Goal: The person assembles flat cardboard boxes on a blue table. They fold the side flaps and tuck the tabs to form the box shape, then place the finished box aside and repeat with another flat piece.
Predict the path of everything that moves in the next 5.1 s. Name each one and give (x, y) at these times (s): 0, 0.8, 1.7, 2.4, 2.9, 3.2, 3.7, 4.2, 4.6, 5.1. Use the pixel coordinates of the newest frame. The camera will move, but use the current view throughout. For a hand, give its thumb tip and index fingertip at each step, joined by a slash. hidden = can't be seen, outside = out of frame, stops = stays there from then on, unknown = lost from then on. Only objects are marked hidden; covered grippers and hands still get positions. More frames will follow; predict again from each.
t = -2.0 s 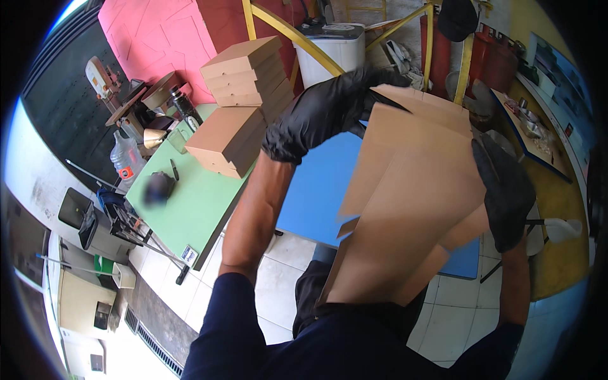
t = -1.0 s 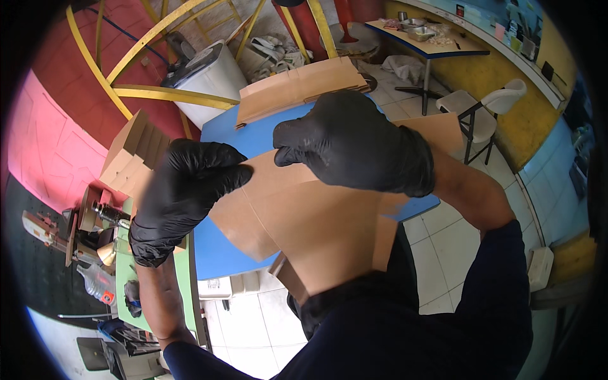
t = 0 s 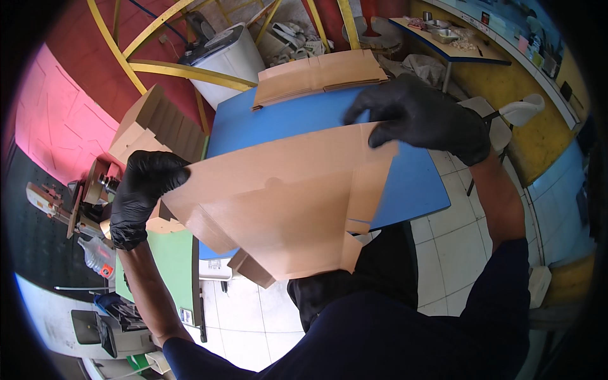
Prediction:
brown cardboard box blank: (290, 209) (307, 195) (311, 186) (311, 185) (310, 180) (312, 172) (304, 167) (317, 159) (324, 179) (331, 201)
left hand: (189, 180)/(185, 172) (221, 152)/(214, 145) (216, 147)/(220, 151) (231, 147)/(246, 147) (239, 166)/(249, 162) (256, 171)/(263, 169) (253, 173)/(254, 172) (261, 181)/(265, 173) (280, 183)/(283, 183) (284, 209)/(290, 208)
right hand: (369, 148)/(357, 125) (382, 92)/(374, 69) (358, 89)/(351, 77) (378, 107)/(360, 103) (362, 125)/(349, 124) (362, 122)/(349, 122) (354, 149)/(342, 133) (363, 133)/(356, 121) (369, 166)/(363, 159) (363, 170)/(368, 180)

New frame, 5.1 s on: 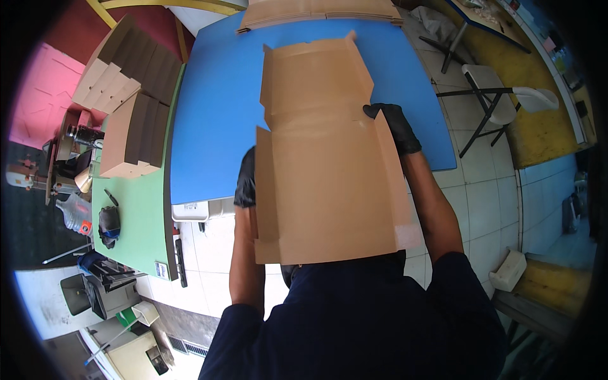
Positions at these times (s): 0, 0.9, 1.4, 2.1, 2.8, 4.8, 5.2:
brown cardboard box blank: (323, 138) (320, 151) (321, 155) (326, 149) (326, 140) (395, 99) (365, 142)
left hand: (267, 143)/(274, 143) (273, 184)/(284, 191) (289, 219)/(292, 218) (272, 218)/(286, 221) (303, 229)/(295, 210) outside (306, 62)/(330, 53)
right hand: (364, 108)/(368, 119) (371, 165)/(364, 168) (376, 197)/(370, 190) (384, 213)/(372, 188) (391, 211)/(386, 210) (527, 32)/(522, 15) (460, 54)/(444, 8)

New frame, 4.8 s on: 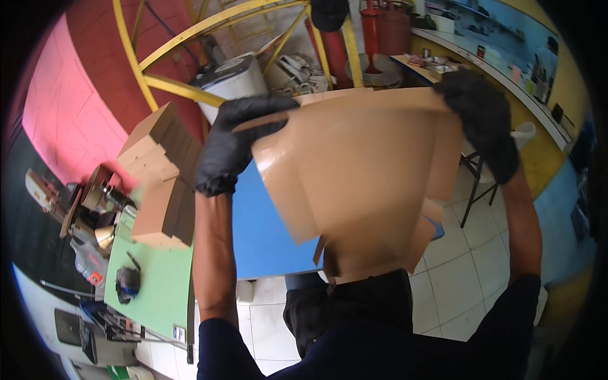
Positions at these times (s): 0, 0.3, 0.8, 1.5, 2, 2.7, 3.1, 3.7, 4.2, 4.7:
brown cardboard box blank: (366, 190) (353, 220) (341, 223) (325, 236) (317, 225) (283, 204) (306, 221) (316, 220) (319, 220) (323, 217)
left hand: (285, 123)/(292, 108) (314, 173)/(327, 167) (326, 150)/(324, 119) (294, 188)/(279, 194) (255, 180)/(248, 178) (169, 188)/(174, 185) (231, 245)/(221, 236) (374, 243)/(374, 237) (396, 232)/(394, 235) (389, 225)/(390, 224)
right hand: (457, 102)/(450, 89) (410, 146)/(394, 117) (363, 160)/(350, 145) (342, 183)/(338, 172) (363, 175)/(362, 166) (419, 152)/(417, 114) (394, 258)/(389, 230) (402, 234)/(396, 214) (383, 240)/(397, 225) (392, 240)/(399, 233)

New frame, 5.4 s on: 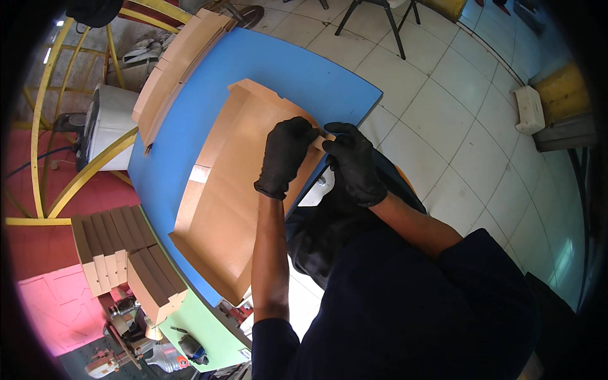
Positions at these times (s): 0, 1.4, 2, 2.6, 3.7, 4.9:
brown cardboard box blank: (239, 185) (250, 200) (223, 152) stops
left hand: (315, 136)/(314, 132) (334, 171)/(335, 162) (261, 159)/(263, 157) (237, 179)/(243, 169) (223, 184)/(229, 185) (235, 178)/(245, 185)
right hand: (326, 145)/(328, 130) (353, 104)/(344, 89) (277, 233)/(239, 165) (250, 225)/(216, 159) (248, 233)/(210, 176) (268, 156)/(220, 151)

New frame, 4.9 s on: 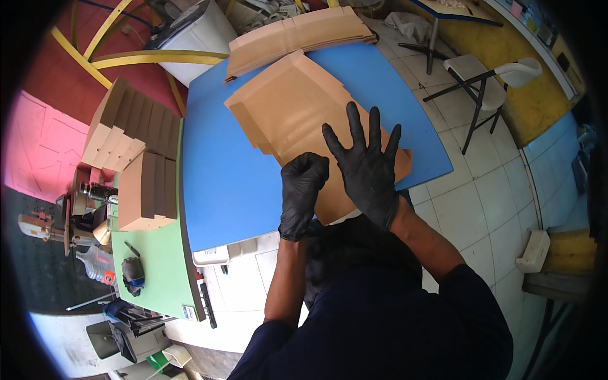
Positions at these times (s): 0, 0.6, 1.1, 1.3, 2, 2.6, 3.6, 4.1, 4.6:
left hand: (323, 155)/(325, 166) (318, 150)/(322, 163) (328, 159)/(332, 159) (331, 162)/(321, 155) (385, 186)/(386, 180) (365, 168)/(360, 157) (325, 144)/(326, 130) (323, 127)/(325, 136) (325, 137)/(328, 147)
right hand: (354, 157)/(327, 126) (342, 166)/(317, 134) (330, 165)/(310, 139) (332, 159)/(316, 131) (325, 140)/(316, 111) (356, 78)/(343, 72) (432, 95)/(332, 59) (334, 167)/(323, 75) (360, 133)/(319, 85)

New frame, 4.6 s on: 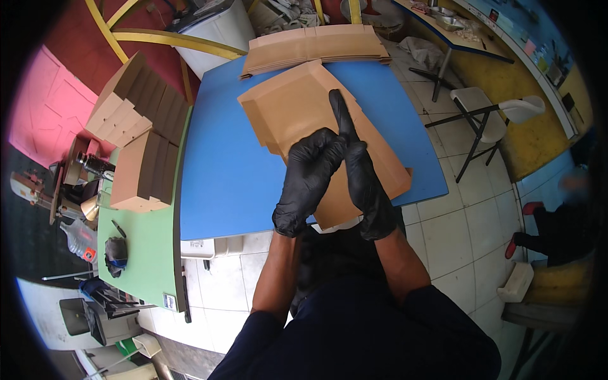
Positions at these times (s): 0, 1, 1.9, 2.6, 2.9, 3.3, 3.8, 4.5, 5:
left hand: (338, 143)/(340, 152) (298, 135)/(324, 129) (248, 154)/(307, 106) (246, 163)/(303, 108) (308, 141)/(290, 104) (323, 138)/(286, 108) (329, 153)/(309, 119) (338, 158)/(330, 129) (339, 163)/(328, 140)
right hand: (376, 142)/(340, 94) (407, 123)/(353, 94) (308, 140)/(309, 140) (314, 142)/(315, 145) (329, 139)/(328, 142) (320, 157)/(330, 169) (314, 163)/(317, 154) (323, 168)/(305, 150) (313, 169)/(298, 151)

